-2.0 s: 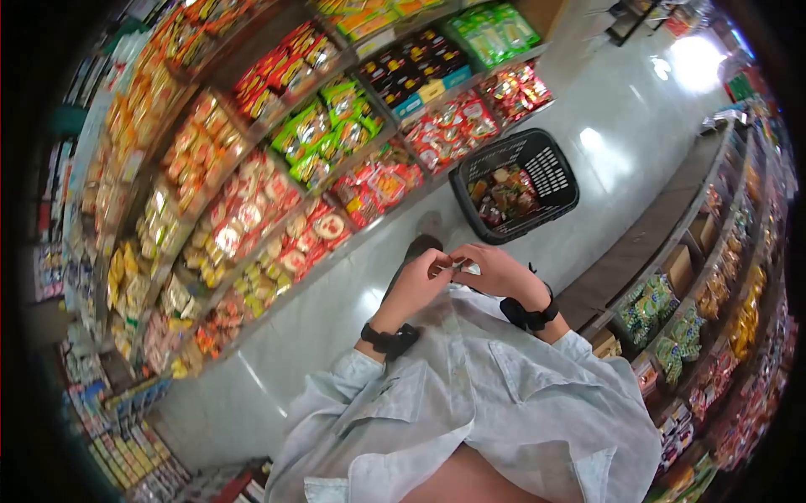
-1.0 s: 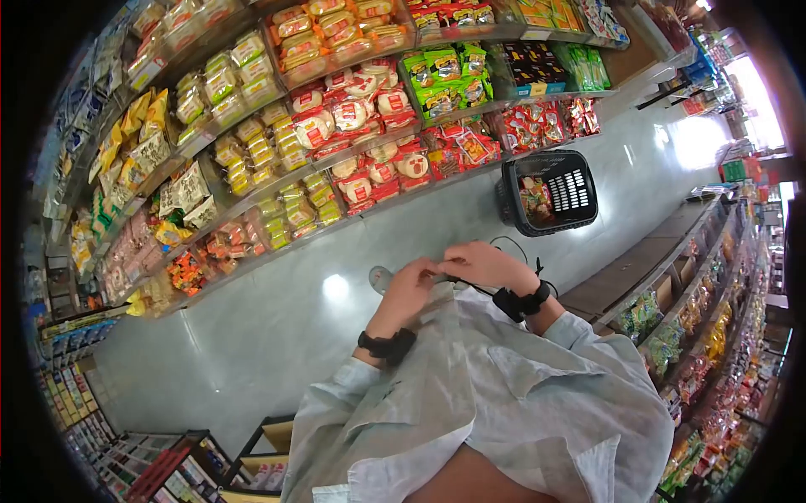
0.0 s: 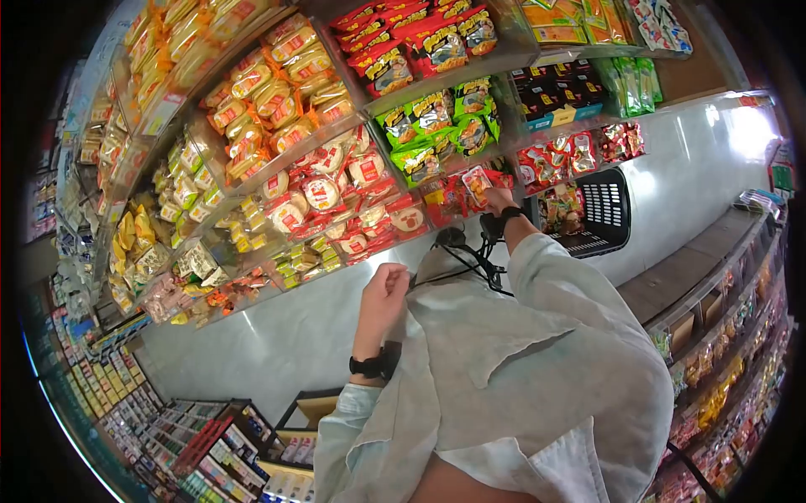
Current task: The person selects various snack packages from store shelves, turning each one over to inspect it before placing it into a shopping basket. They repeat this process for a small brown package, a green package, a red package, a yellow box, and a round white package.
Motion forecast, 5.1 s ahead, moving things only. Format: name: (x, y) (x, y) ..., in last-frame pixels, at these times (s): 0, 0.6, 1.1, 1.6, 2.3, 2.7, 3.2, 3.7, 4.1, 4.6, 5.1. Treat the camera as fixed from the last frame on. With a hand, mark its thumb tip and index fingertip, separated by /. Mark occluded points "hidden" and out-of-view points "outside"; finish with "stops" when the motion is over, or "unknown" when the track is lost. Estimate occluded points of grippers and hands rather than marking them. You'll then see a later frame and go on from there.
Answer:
white-edged red and orange snack packet: (477, 185) (477, 185) (463, 288) (491, 409) (594, 407) (603, 412) (573, 417) (538, 417) (577, 388) (657, 331) (675, 301)
left hand: (405, 276)/(404, 271) (425, 278)/(421, 273) (443, 343)/(443, 334) (490, 412)/(493, 398) (583, 408)/(585, 399) (598, 411)/(600, 406) (566, 412)/(568, 405) (534, 406)/(534, 400) (571, 381)/(571, 376) (653, 323)/(652, 317) (673, 298)/(670, 284)
right hand: (484, 189)/(485, 194) (489, 210)/(490, 202) (486, 293)/(480, 279) (506, 410)/(504, 400) (598, 408)/(592, 399) (603, 411)/(597, 402) (573, 414)/(572, 407) (539, 409)/(545, 408) (576, 383)/(577, 377) (658, 327)/(655, 323) (682, 300)/(678, 287)

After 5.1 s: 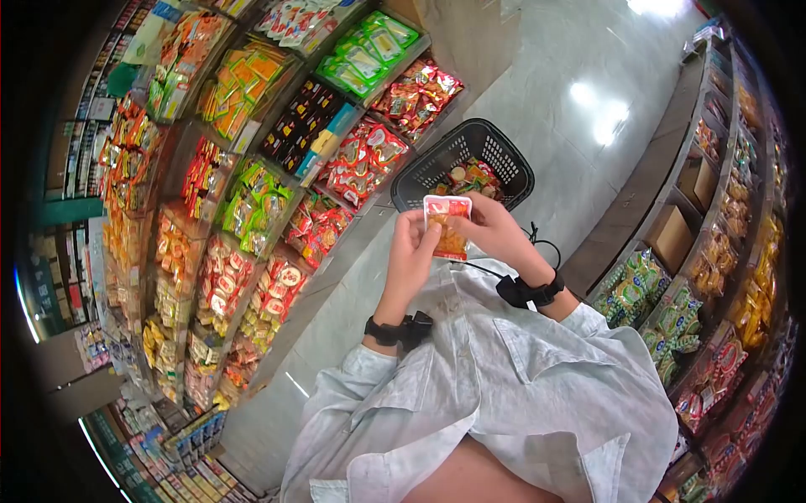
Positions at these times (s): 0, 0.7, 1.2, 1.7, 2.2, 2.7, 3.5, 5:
red snack packet with blue logo: hidden hidden hidden hidden hidden (355, 228) (277, 362) (444, 324)
left hand: (436, 227)/(430, 213) (399, 269)/(400, 257) (325, 340)/(329, 336) (294, 365)/(297, 359) (256, 342)/(258, 337) (250, 321)/(254, 316) (276, 371)/(275, 360) (442, 346)/(444, 340)
right hand: (450, 219)/(448, 207) (400, 247)/(397, 236) (328, 334)/(325, 330) (293, 312)/(293, 308) (337, 225)/(341, 224) (356, 228)/(360, 224) (275, 357)/(275, 350) (457, 343)/(455, 332)

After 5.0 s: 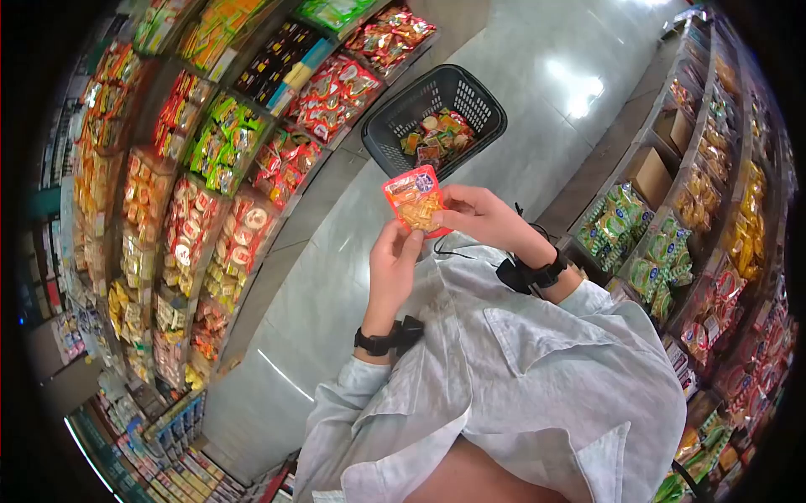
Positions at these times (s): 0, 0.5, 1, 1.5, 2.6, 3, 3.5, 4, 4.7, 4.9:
red snack packet with blue logo: (418, 202) (444, 199) (352, 221) (329, 228) (430, 63) hidden hidden hidden hidden hidden
left hand: (418, 232)/(419, 228) (446, 215)/(447, 192) (358, 230)/(361, 211) (327, 233)/(336, 220) (423, 76)/(422, 71) (413, 85)/(419, 84) (333, 186)/(341, 183) (269, 279)/(274, 273) (208, 269)/(208, 266) (202, 252)/(201, 247)
right hand: (434, 218)/(431, 212) (459, 214)/(458, 210) (364, 233)/(373, 231) (338, 232)/(350, 236) (446, 57)/(437, 59) (427, 71)/(421, 80) (343, 174)/(341, 173) (265, 279)/(267, 274) (202, 269)/(206, 268) (197, 246)/(200, 244)

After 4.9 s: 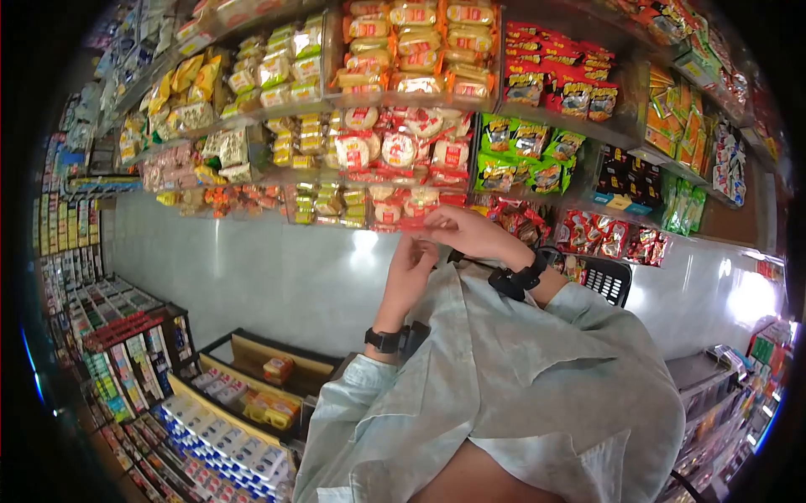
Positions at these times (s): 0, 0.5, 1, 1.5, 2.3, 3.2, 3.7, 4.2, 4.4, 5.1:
round white cake in red-trimmed wrapper: hidden (416, 142) (432, 134) (427, 190) (452, 303) (473, 289) (502, 293) (608, 343) (618, 366) hidden
left hand: (433, 250)/(431, 236) (421, 152)/(429, 145) (421, 158)/(437, 155) (399, 222)/(416, 219) (433, 303)/(431, 292) (453, 285)/(453, 289) (480, 291)/(478, 293) (588, 347)/(591, 335) (591, 364)/(598, 344) (535, 356)/(538, 347)
right hand: (434, 235)/(429, 225) (438, 195)/(440, 187) (428, 240)/(434, 231) (435, 249)/(441, 238) (470, 315)/(475, 291) (490, 308)/(503, 292) (503, 321)/(521, 307) (601, 368)/(614, 361) (616, 390)/(623, 383) (604, 365)/(598, 357)

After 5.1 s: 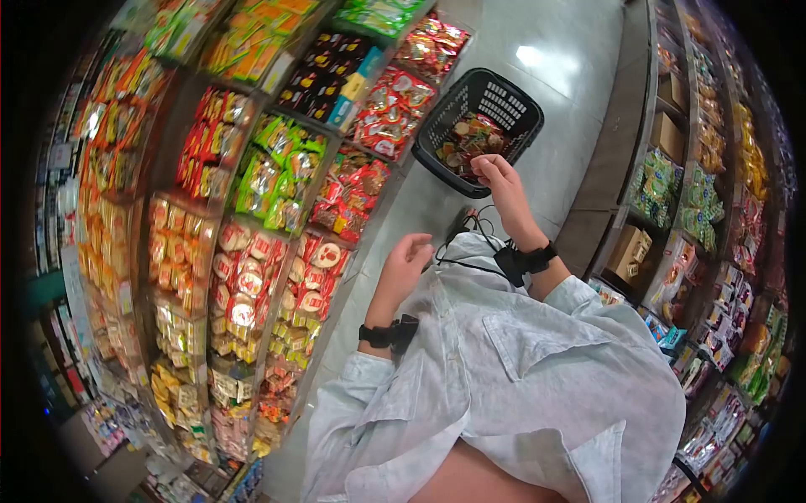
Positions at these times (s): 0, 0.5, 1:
left hand: (428, 248)/(429, 237) (342, 323)/(346, 314) (311, 327)/(314, 319)
right hand: (482, 160)/(472, 163) (343, 277)/(343, 276) (288, 291)/(288, 286)

